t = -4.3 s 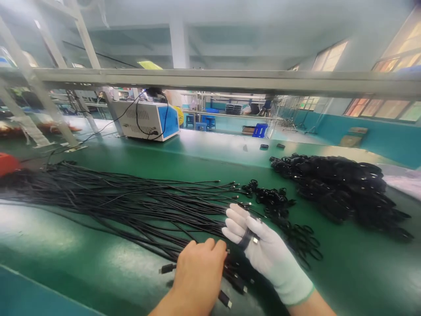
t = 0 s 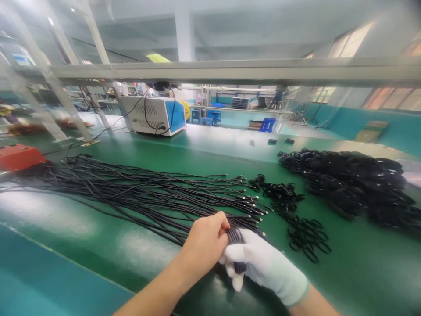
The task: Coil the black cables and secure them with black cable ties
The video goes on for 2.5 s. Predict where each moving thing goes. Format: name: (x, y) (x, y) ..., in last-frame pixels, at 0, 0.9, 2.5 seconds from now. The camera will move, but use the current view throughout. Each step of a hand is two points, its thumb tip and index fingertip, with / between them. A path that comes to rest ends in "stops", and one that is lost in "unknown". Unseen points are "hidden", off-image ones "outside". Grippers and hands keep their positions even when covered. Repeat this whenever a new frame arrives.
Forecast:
black cable: (236, 246) (263, 234) (239, 238)
black cable tie loop: hidden (300, 237) (245, 256)
left hand: (222, 236)/(229, 236) (289, 238)/(293, 239) (242, 265)/(243, 232)
right hand: (226, 254)/(223, 257) (261, 236)/(241, 230) unknown

